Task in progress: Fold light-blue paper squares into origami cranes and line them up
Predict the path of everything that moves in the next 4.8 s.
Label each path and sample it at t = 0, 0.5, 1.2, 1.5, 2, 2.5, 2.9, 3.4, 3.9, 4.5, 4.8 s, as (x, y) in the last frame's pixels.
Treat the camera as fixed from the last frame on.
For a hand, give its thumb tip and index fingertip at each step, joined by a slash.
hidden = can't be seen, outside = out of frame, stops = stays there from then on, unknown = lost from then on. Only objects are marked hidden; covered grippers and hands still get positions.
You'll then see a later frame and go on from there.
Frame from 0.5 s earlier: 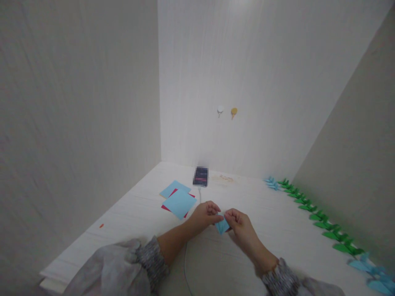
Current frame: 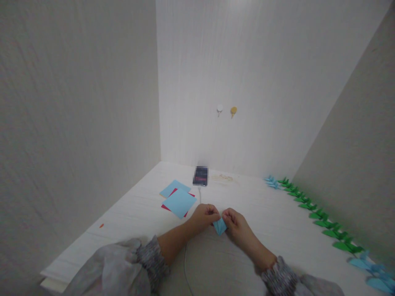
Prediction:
light-blue folded origami paper: (220, 226) (220, 226) (220, 225) (223, 220) (222, 221) (217, 216) (215, 222) (221, 221) (219, 217) (216, 220) (219, 221)
left hand: (221, 216)/(219, 220) (221, 215)/(220, 216) (221, 214)/(220, 219) (222, 212)/(220, 213) (222, 212)/(218, 212) (217, 205)/(216, 210) (216, 211)/(218, 211) (219, 216)/(223, 210) (218, 215)/(222, 208) (218, 214)/(222, 214) (220, 214)/(224, 216)
right hand: (222, 215)/(223, 222) (222, 215)/(223, 222) (222, 214)/(222, 222) (226, 209)/(224, 218) (226, 210)/(225, 216) (222, 218)/(220, 210) (220, 223)/(223, 221) (226, 213)/(227, 218) (225, 223)/(221, 222) (226, 226)/(218, 223) (228, 224)/(222, 223)

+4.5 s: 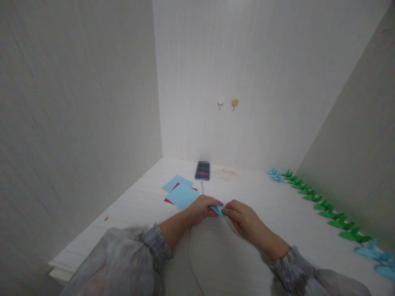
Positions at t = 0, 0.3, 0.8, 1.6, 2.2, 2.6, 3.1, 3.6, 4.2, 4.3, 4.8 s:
left hand: (219, 205)/(223, 205) (222, 204)/(225, 206) (222, 206)/(227, 205) (223, 212)/(229, 204) (223, 221)/(230, 205) (224, 222)/(231, 206) (223, 223)/(230, 205) (223, 224)/(231, 208) (221, 220)/(229, 206) (221, 219)/(229, 206) (224, 217)/(229, 209)
right hand: (228, 215)/(220, 214) (230, 213)/(223, 212) (231, 214)/(224, 215) (232, 215)/(229, 217) (230, 213)/(232, 219) (231, 213)/(232, 219) (230, 212)/(232, 218) (228, 219)/(228, 220) (227, 220)/(225, 222) (226, 221)/(224, 222) (226, 218)/(229, 217)

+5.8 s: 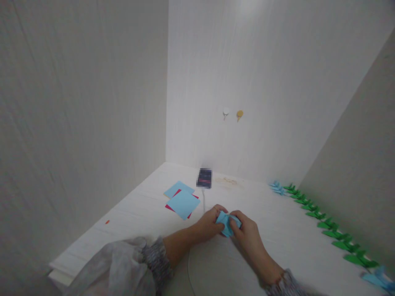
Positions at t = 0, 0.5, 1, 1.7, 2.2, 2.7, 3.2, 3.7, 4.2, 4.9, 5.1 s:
left hand: (225, 228)/(227, 214) (224, 227)/(227, 213) (225, 222)/(228, 213) (228, 220)/(231, 217) (229, 220)/(228, 213) (228, 217)/(227, 214) (228, 217)/(226, 215) (228, 218)/(226, 216) (227, 218)/(226, 216) (229, 219)/(227, 218) (230, 222)/(228, 219)
right hand: (233, 219)/(228, 219) (232, 220)/(229, 219) (234, 220)/(229, 218) (235, 221)/(228, 220) (231, 218)/(230, 218) (235, 217)/(231, 220) (234, 217)/(231, 215) (236, 217)/(230, 215) (242, 213)/(234, 214) (235, 217)/(232, 223) (235, 217)/(232, 224)

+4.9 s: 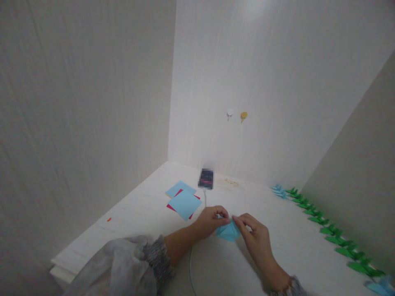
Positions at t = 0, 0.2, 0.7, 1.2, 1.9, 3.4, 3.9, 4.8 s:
light-blue folded origami paper: (229, 230) (229, 232) (227, 230) (230, 235) (224, 225) (224, 221) stops
left hand: (230, 221)/(228, 220) (231, 224)/(229, 221) (229, 222)/(227, 222) (231, 228)/(227, 224) (225, 219)/(223, 217) (225, 213)/(221, 216) (221, 207)/(219, 216) (223, 207)/(219, 215)
right hand: (236, 219)/(233, 225) (236, 219)/(233, 226) (242, 216)/(240, 223) (241, 216)/(238, 224) (230, 219)/(228, 221) (231, 220)/(228, 215) stops

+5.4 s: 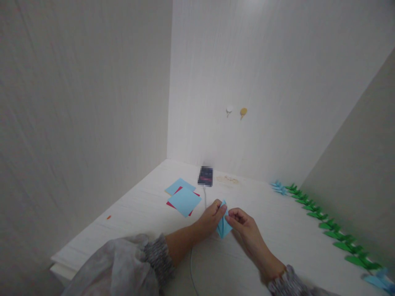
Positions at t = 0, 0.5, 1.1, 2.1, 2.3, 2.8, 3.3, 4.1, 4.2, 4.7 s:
light-blue folded origami paper: (223, 222) (225, 222) (225, 224) (226, 229) (226, 231) (226, 233) stops
left hand: (226, 206)/(224, 212) (236, 233)/(225, 215) (234, 235)/(227, 214) (234, 240)/(231, 218) (235, 243)/(234, 221) (236, 246)/(241, 220) (233, 249)/(238, 227) (237, 233)/(239, 223) (237, 232)/(239, 225) (238, 236)/(237, 232)
right hand: (228, 217)/(228, 217) (229, 217)/(233, 223) (232, 216)/(228, 224) (231, 215)/(229, 222) (232, 215)/(230, 222) (233, 215)/(231, 221) (238, 211)/(236, 217) (233, 214)/(233, 222) (234, 213)/(233, 223) (236, 213)/(234, 220)

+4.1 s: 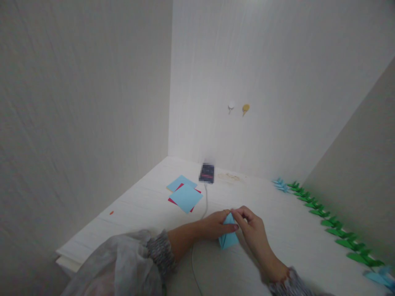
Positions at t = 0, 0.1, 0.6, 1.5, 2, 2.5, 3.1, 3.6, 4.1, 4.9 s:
light-blue folded origami paper: (228, 233) (228, 233) (228, 232) (227, 234) (227, 223) (227, 221) (230, 218) (229, 218) (232, 218) (234, 220)
left hand: (239, 230)/(241, 220) (239, 229)/(240, 221) (239, 232)/(238, 229) (236, 231)/(236, 228) (236, 230)/(231, 216) (234, 227)/(229, 210) (231, 212)/(231, 214) (232, 213)/(230, 216) (235, 225)/(235, 220) (234, 239)/(238, 213)

